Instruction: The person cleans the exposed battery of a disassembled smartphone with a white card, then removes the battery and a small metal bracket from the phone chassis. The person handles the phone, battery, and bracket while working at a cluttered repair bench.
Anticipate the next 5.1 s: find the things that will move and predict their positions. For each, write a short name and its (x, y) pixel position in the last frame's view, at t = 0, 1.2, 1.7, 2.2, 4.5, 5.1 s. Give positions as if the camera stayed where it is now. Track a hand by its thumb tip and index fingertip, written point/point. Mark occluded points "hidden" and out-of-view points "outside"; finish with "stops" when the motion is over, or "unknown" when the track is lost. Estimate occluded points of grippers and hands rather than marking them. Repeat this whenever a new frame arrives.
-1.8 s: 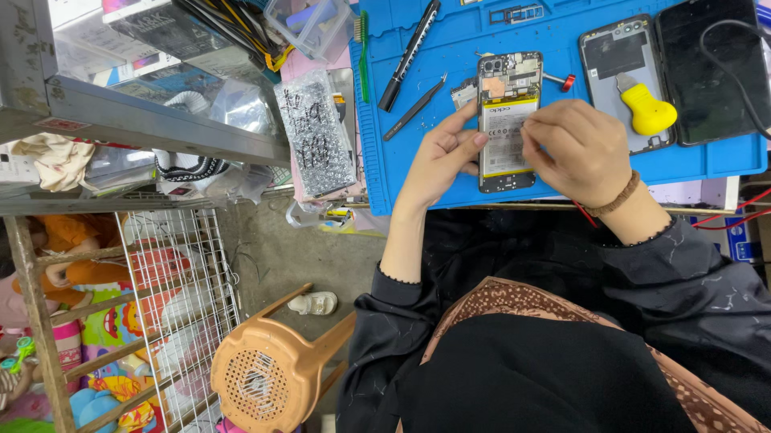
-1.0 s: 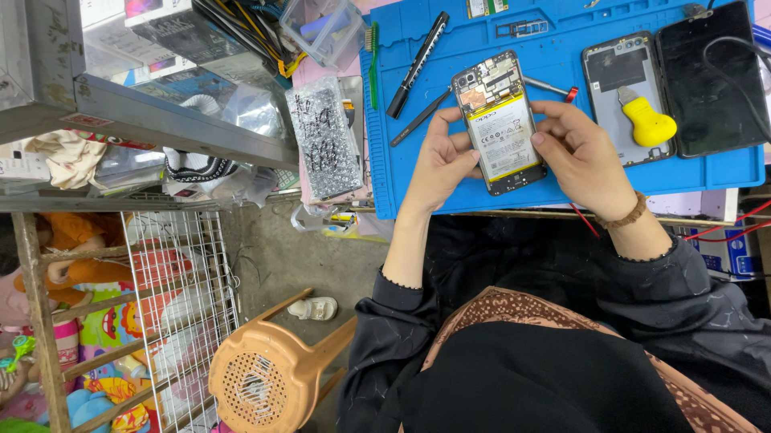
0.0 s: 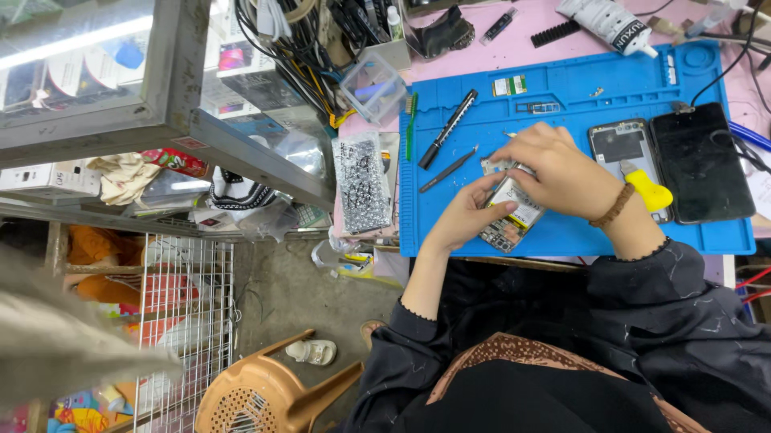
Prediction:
opened smartphone chassis: (514, 209) (500, 186) (505, 195) (507, 197) stops
phone battery with yellow edges: (518, 202) (501, 179) (506, 186) (508, 190) stops
left hand: (515, 206)/(517, 172) (495, 192)/(489, 170) (500, 200)/(495, 177) (500, 203)/(496, 182) stops
right hand: (509, 176)/(493, 162) (454, 416)/(416, 388) (588, 298)/(589, 285) (755, 235)/outside (742, 237)/(744, 233) (714, 273)/(707, 270)

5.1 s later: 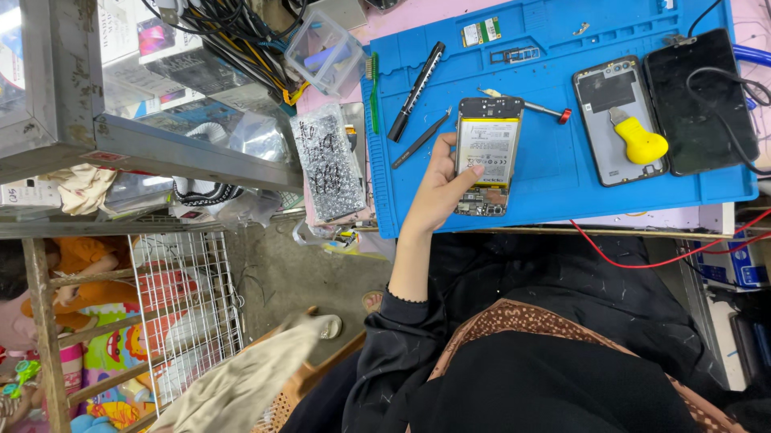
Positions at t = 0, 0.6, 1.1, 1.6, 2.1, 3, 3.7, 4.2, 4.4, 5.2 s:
opened smartphone chassis: (488, 156) (487, 154) (485, 153) (484, 153) (481, 158) (493, 158) (505, 157) (505, 161) (505, 164) (509, 172)
phone battery with yellow edges: (488, 150) (486, 149) (485, 148) (484, 148) (482, 154) (495, 158) (507, 159) (509, 163) stops
white plastic card: hidden (702, 335) (689, 409) (574, 184) (541, 182) (542, 193) (559, 176) (546, 158) (546, 159) (599, 141)
left hand: (481, 166)/(472, 141) (478, 164)/(470, 138) (468, 156)/(468, 140) (479, 160)/(470, 141) (482, 165)/(467, 147) (498, 182)/(475, 154) (511, 184)/(485, 157) (518, 183)/(490, 143) (518, 185)/(490, 146) (509, 173)/(499, 138)
right hand: (710, 207)/(703, 204) (662, 264)/(644, 268) (713, 323)/(706, 341) (561, 176)/(551, 167) (529, 157)/(525, 135) (532, 165)/(532, 139) (541, 153)/(539, 140) (532, 141)/(536, 140) (532, 141)/(533, 140) (544, 154)/(523, 136)

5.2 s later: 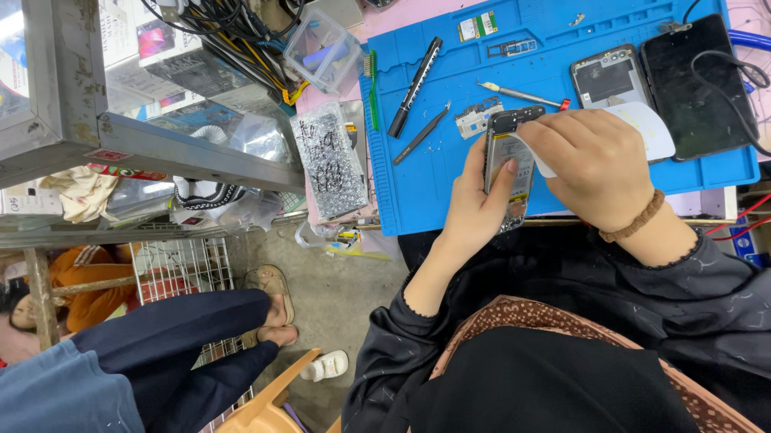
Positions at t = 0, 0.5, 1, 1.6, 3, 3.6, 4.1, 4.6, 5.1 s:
opened smartphone chassis: (511, 166) (508, 163) (506, 168) (505, 175) (488, 129) (490, 133) (500, 145) stops
phone battery with yellow edges: (512, 164) (511, 164) (508, 165) (508, 170) (500, 127) (502, 130) (514, 142) stops
white plastic card: (602, 132) (608, 131) (626, 124) (620, 115) (572, 101) (566, 113) (621, 128) (586, 122) (585, 121)
left hand: (512, 167)/(501, 132) (513, 165)/(495, 128) (513, 172)/(500, 129) (508, 172)/(503, 130) (490, 147)/(479, 121) (496, 153)/(486, 124) (502, 164)/(493, 145) (494, 159)/(487, 127) (498, 158)/(489, 127)
right hand: (546, 148)/(525, 130) (537, 151)/(519, 130) (545, 135)/(522, 127) (539, 145)/(513, 128) (550, 107)/(547, 89) (545, 98)/(553, 103) (556, 105)/(553, 99) (565, 115)/(567, 118) (562, 113)/(564, 115)

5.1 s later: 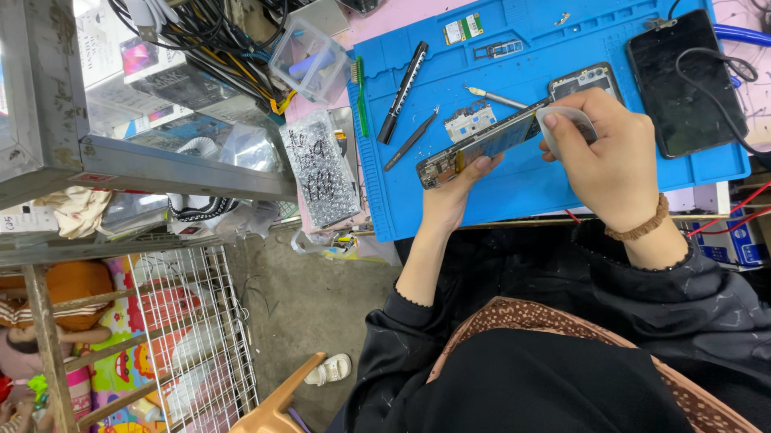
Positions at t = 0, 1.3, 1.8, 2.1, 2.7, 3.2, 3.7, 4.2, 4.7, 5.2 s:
opened smartphone chassis: (484, 144) (491, 149) (493, 153) (492, 151) (491, 151) (491, 147) (493, 144) (504, 148) (504, 151) (505, 155)
phone battery with yellow edges: (498, 142) (510, 144) (510, 150) (506, 147) (505, 151) (506, 146) (509, 142) (520, 149) stops
white plastic card: (571, 123) (609, 120) (654, 118) (663, 100) (584, 121) (676, 112) (677, 123) (692, 130) (671, 104) (643, 99)
left hand: (487, 160)/(477, 129) (508, 165)/(502, 135) (502, 169)/(497, 138) (496, 167)/(494, 138) (492, 164)/(488, 138) (491, 158)/(485, 135) (496, 155)/(485, 126) (505, 163)/(503, 135) (509, 165)/(504, 138) (512, 169)/(507, 147)
right hand: (548, 116)/(550, 117) (576, 107)/(575, 93) (577, 116)/(564, 106) (575, 123)/(558, 112) (569, 128)/(560, 117) (582, 121)/(576, 106) (586, 139)/(565, 111) (593, 135)/(581, 119) (574, 127)/(567, 120) (561, 138)/(562, 122)

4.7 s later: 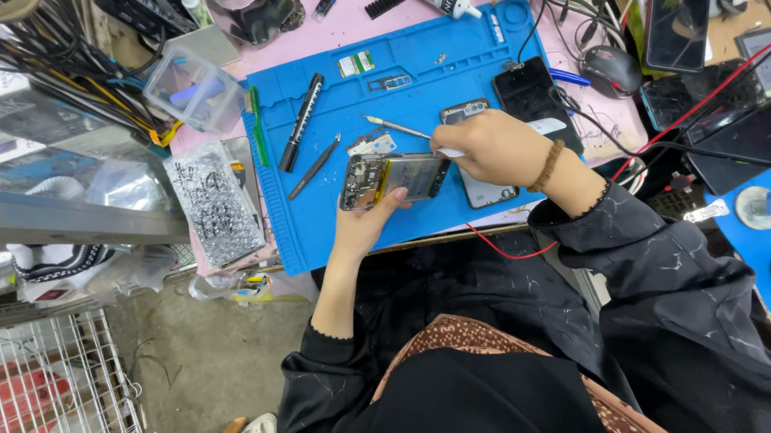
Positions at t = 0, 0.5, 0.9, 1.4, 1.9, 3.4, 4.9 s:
opened smartphone chassis: (395, 180) (396, 184) (397, 184) (376, 159) (362, 164) stops
phone battery with yellow edges: (410, 178) (410, 182) (412, 186) (385, 171) (366, 174) (375, 178) (373, 173)
white plastic card: (512, 136) (492, 132) (443, 155) (455, 178) (452, 213) (446, 183) (419, 195)
left hand: (401, 193)/(393, 169) (404, 196)/(397, 177) (402, 197)/(394, 177) (367, 163)/(361, 140) (399, 169)/(356, 146) (403, 173)/(364, 146) (393, 165)/(360, 155)
right hand: (448, 156)/(441, 151) (439, 166)/(437, 152) (437, 171)/(432, 159) (434, 176)/(435, 164) (416, 188)/(426, 180) (445, 182)/(427, 174) (431, 199)/(423, 188)

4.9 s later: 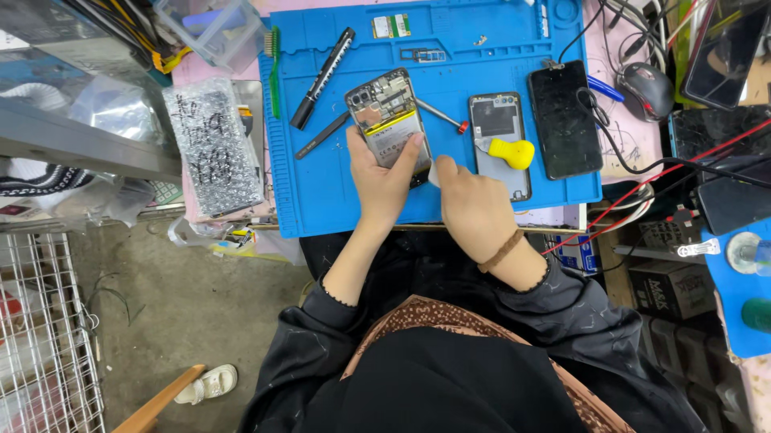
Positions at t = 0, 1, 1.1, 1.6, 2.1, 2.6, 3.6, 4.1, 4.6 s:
opened smartphone chassis: (390, 127) (393, 130) (390, 129) (392, 125) (388, 126) (394, 131) (408, 141) (401, 144) (396, 141)
phone battery with yellow edges: (395, 141) (398, 142) (396, 141) (398, 138) (392, 140) (398, 144) (411, 157) (403, 159) (401, 156)
white plastic card: (436, 174) (444, 166) (441, 164) (446, 158) (464, 187) (466, 193) (474, 205) (457, 210) (447, 211)
left hand: (418, 137)/(385, 119) (421, 136)/(386, 117) (419, 135)/(383, 114) (421, 130)/(381, 109) (416, 134)/(381, 111) (421, 140)/(389, 114) (371, 120)/(418, 108) (358, 123)/(421, 115) (356, 124)/(420, 119)
right hand: (448, 181)/(442, 167) (445, 163)/(444, 163) (445, 162)/(444, 161) (445, 159)/(451, 160) (434, 159)/(447, 155) (430, 167)/(441, 155) (455, 179)/(452, 172) (441, 177)/(432, 172) (433, 175)/(429, 172)

